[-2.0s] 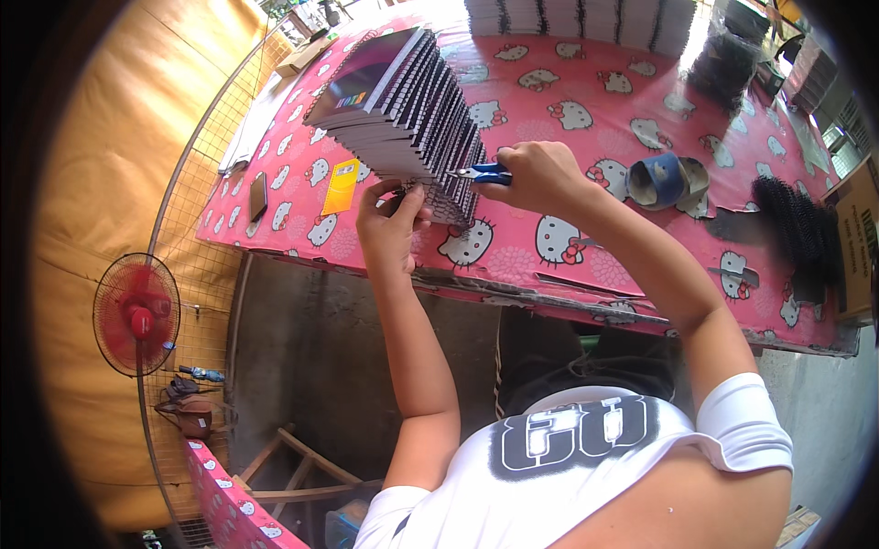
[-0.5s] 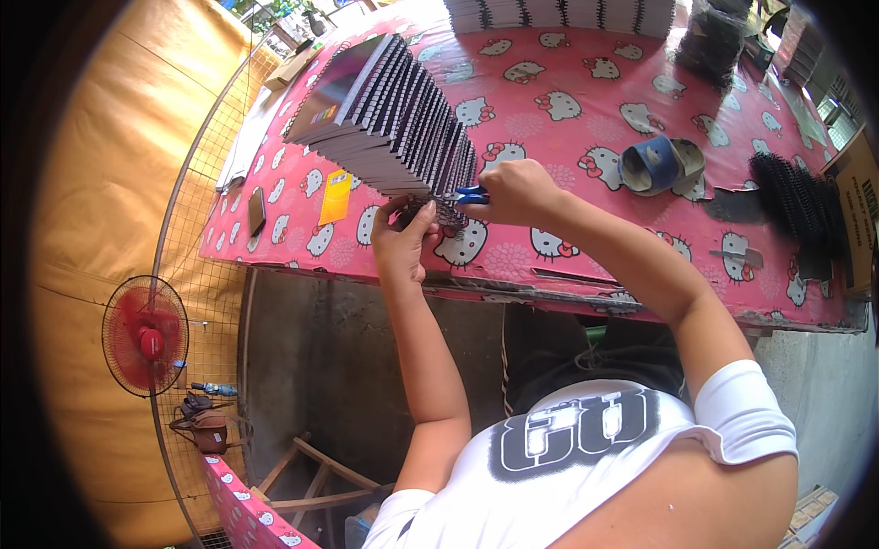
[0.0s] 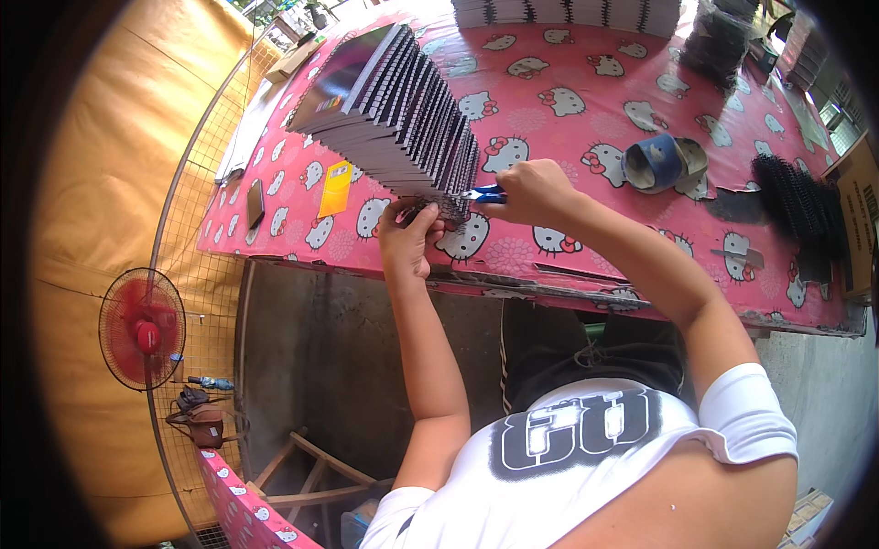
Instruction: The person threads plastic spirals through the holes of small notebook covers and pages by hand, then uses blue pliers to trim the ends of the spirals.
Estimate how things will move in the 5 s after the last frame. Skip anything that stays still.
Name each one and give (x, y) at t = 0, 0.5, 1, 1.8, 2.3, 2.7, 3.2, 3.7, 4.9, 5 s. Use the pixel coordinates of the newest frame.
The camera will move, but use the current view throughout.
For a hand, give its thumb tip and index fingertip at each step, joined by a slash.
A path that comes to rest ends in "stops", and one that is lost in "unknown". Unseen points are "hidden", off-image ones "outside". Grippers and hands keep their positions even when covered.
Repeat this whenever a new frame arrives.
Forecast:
blue pliers: (483, 195) (498, 190) (492, 194) (493, 200) (491, 207) (490, 210) (595, 174) (720, 120) (723, 136) (720, 136)
bunch of black spiral offcuts: (413, 214) (424, 218) (429, 220) (428, 224) (436, 223) (440, 227) (457, 229) (558, 199) hidden hidden
left hand: (434, 204)/(414, 199) (447, 206)/(425, 203) (453, 211)/(432, 210) (456, 216)/(427, 213) (460, 221)/(426, 213) (469, 230)/(426, 212) (480, 227)/(439, 216) (569, 202)/(552, 173) outside (705, 1)/(697, 0)
right hand: (485, 217)/(513, 196) (492, 206)/(518, 181) (489, 204)/(513, 184) (494, 211)/(517, 194) (497, 219)/(522, 205) (497, 221)/(520, 203) (581, 185)/(594, 187) (731, 101)/(698, 112) (731, 125)/(705, 122) (732, 124)/(706, 121)

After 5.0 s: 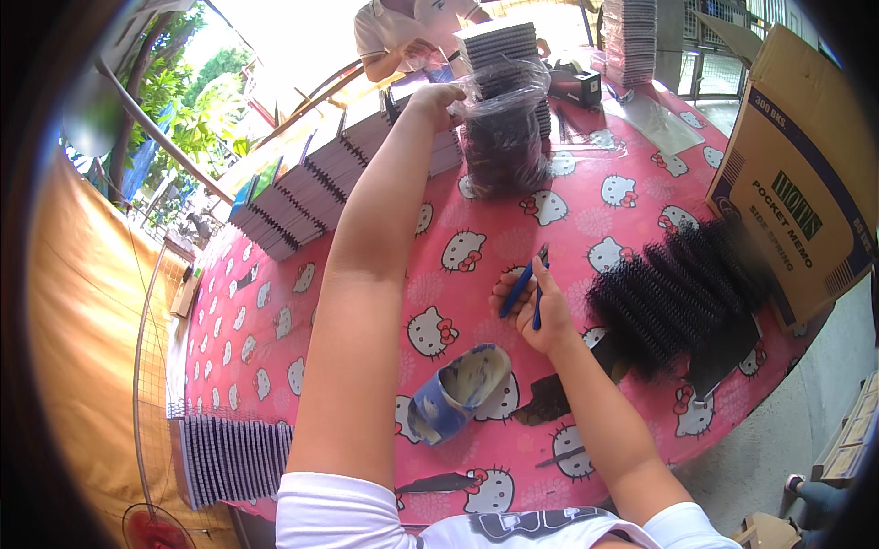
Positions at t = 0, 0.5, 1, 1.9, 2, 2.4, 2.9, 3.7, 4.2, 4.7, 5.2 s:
blue pliers: (530, 285) (532, 276) (262, 481) (239, 491) (238, 492) (242, 494) (252, 490) (257, 491) (252, 490) (262, 492) (264, 489)
left hand: (464, 91)/(457, 96) (223, 153)/(232, 138) (207, 433)/(199, 396) (207, 459)/(215, 455) (203, 460)/(215, 456) (199, 460)/(214, 462) (201, 465)/(218, 458) (203, 459)/(217, 459) (205, 455)/(217, 461) (202, 469)/(216, 466) (197, 470)/(214, 469)
right hand: (541, 257)/(508, 277) (548, 251)/(522, 265) (276, 492)/(254, 469) (253, 502)/(230, 478) (246, 503)/(247, 486) (256, 501)/(232, 479) (264, 502)/(244, 476) (249, 491)/(272, 489) (271, 493)/(241, 476) (258, 497)/(273, 482) (263, 493)/(275, 484)

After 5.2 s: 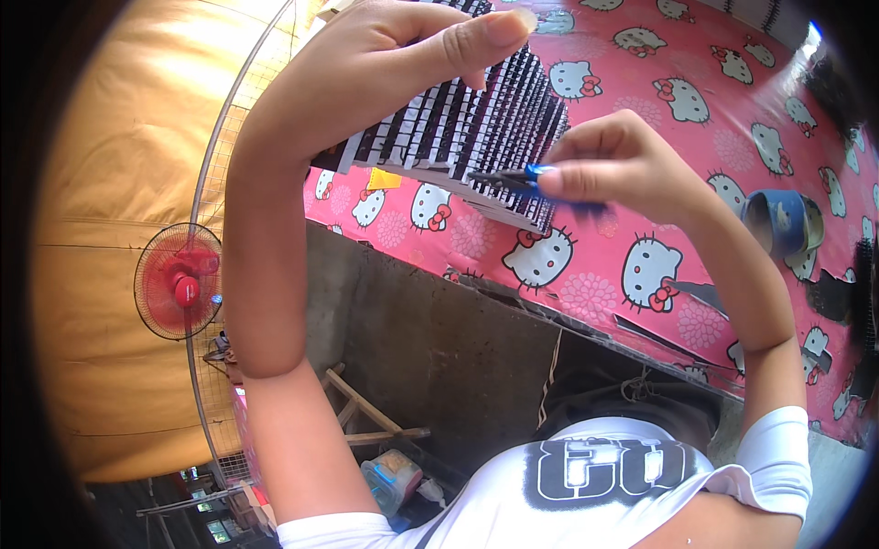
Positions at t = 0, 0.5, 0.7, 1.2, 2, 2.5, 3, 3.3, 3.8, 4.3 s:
blue pliers: (529, 180) (543, 178) (534, 196) (556, 189) (555, 193) (543, 190) (546, 191) (539, 196) (549, 204) (552, 196)
left hand: (507, 27)/(479, 80) (492, 33)/(455, 84) (492, 37)/(462, 73) (419, 171)/(556, 119) (471, 171)/(502, 153) (474, 183)/(493, 165) (485, 179)/(495, 163) (496, 181)/(510, 168) (501, 179)/(523, 164) (498, 173)/(510, 157)
right hand: (544, 183)/(545, 181) (545, 197)/(548, 179) (546, 194)/(548, 202) (568, 220)/(568, 167) (555, 211)/(564, 165) (553, 213)/(564, 168) (555, 213)/(563, 164) (549, 211)/(563, 194) (553, 206)/(567, 209) (560, 214)/(573, 192)

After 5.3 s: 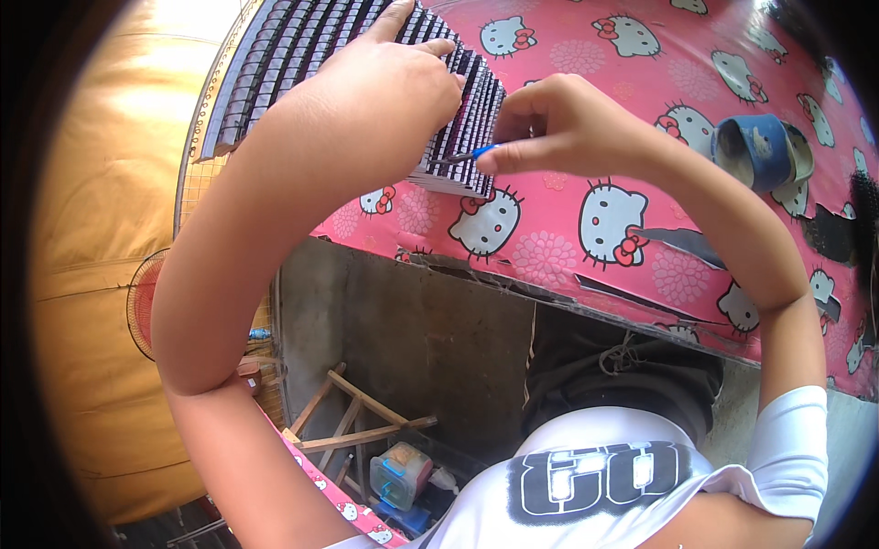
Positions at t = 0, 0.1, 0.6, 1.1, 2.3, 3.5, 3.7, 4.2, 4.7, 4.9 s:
blue pliers: (479, 154) (495, 162) (486, 150) (483, 159) (503, 171) (514, 166) (512, 176) stops
left hand: (412, 136)/(441, 110) (405, 122)/(456, 109) (422, 138)/(436, 116) (427, 137)/(436, 127) (419, 148)/(452, 131) (431, 153)/(469, 138) (424, 161)/(469, 140) (440, 152)/(477, 139) (437, 156)/(476, 142) (442, 165)/(490, 147)
right hand: (486, 166)/(515, 152) (483, 146)/(526, 167) (487, 172)/(500, 140) (494, 176)/(501, 132) (508, 188)/(514, 151) (522, 184)/(523, 139) (512, 178)/(536, 173) (523, 191)/(532, 154) (513, 188)/(545, 176) (520, 195)/(534, 169)

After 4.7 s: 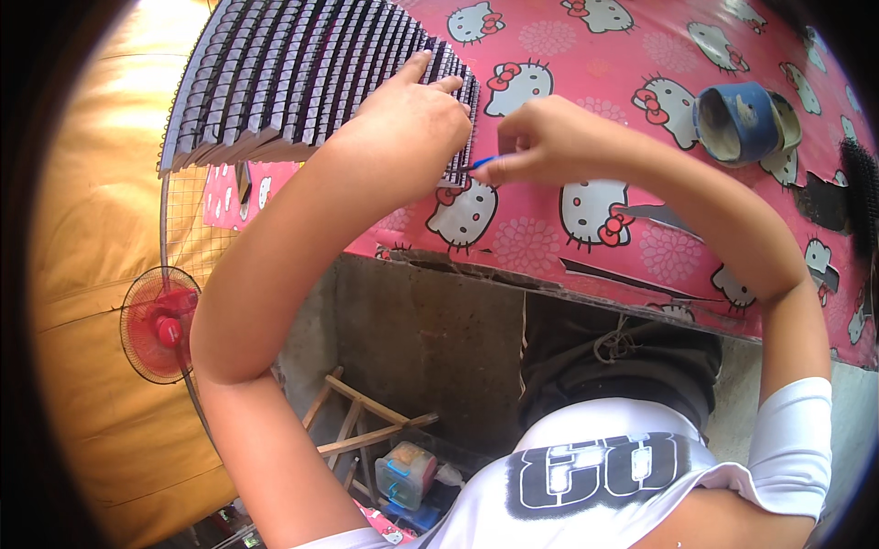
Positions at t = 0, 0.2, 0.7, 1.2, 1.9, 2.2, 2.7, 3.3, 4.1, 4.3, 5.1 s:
blue pliers: (479, 165) (484, 164) (498, 178) (495, 166) (502, 170) (481, 175) (500, 171) (556, 157) (651, 181) stops
stack of spiral notebooks: (334, 82) (334, 82) (334, 82) (334, 82) (334, 82) (334, 82) (334, 82) (334, 82) (331, 92) (358, 79) (386, 47)
left hand: (407, 150)/(447, 133) (413, 158)/(462, 136) (413, 158)/(451, 143) (426, 156)/(461, 145) (432, 157)/(453, 150) (429, 164)/(451, 154) (441, 160)/(450, 155) (446, 242)/(468, 203) (450, 199)/(427, 161) (506, 199)/(465, 156) (334, 124)/(380, 96)
right hand: (487, 175)/(520, 162) (495, 183)/(509, 155) (486, 176)/(522, 170) (514, 184)/(504, 140) (518, 180)/(500, 140) (498, 181)/(522, 164) (518, 185)/(506, 144) (573, 190)/(587, 149) (481, 202)/(491, 169) (499, 112)/(499, 127) outside/(436, 39)

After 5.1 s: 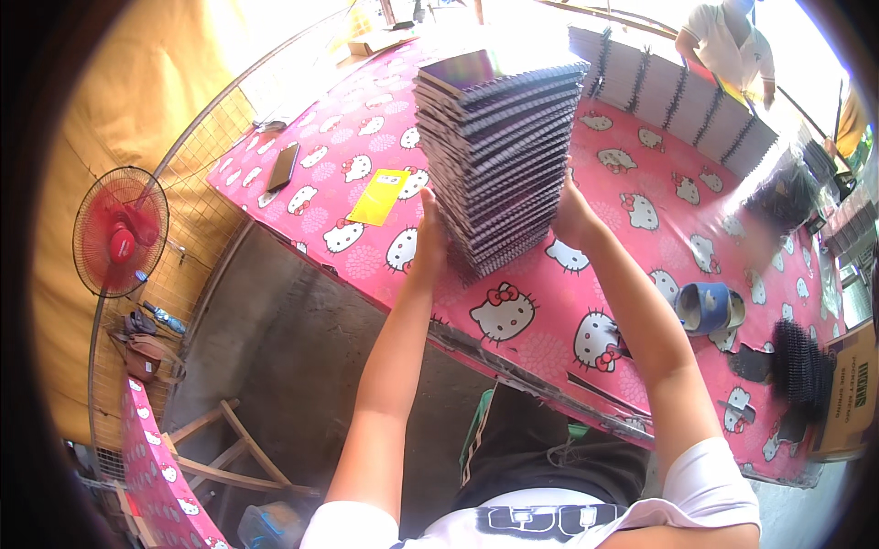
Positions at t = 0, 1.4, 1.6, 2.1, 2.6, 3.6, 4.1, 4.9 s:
blue pliers: (617, 343) (624, 334) (620, 337) (582, 154) (577, 153) (567, 165) (554, 174) (568, 201)
stack of spiral notebooks: (497, 162) (540, 169) stops
blue slipper: (710, 309) (710, 309) (706, 304) (775, 316) stops
left hand: (415, 191)/(451, 190) (477, 145)/(429, 83) (553, 165)/(524, 113) (539, 155)/(521, 141) (531, 158)/(519, 148) (534, 158)/(508, 167) (524, 164)/(480, 143) (515, 183)/(472, 170)
right hand: (560, 154)/(517, 173) (625, 349)/(644, 296) (620, 360)/(640, 310) (597, 193)/(616, 148) (583, 182)/(603, 131) (570, 190)/(618, 183) (560, 200)/(606, 184) (571, 219)/(613, 208)

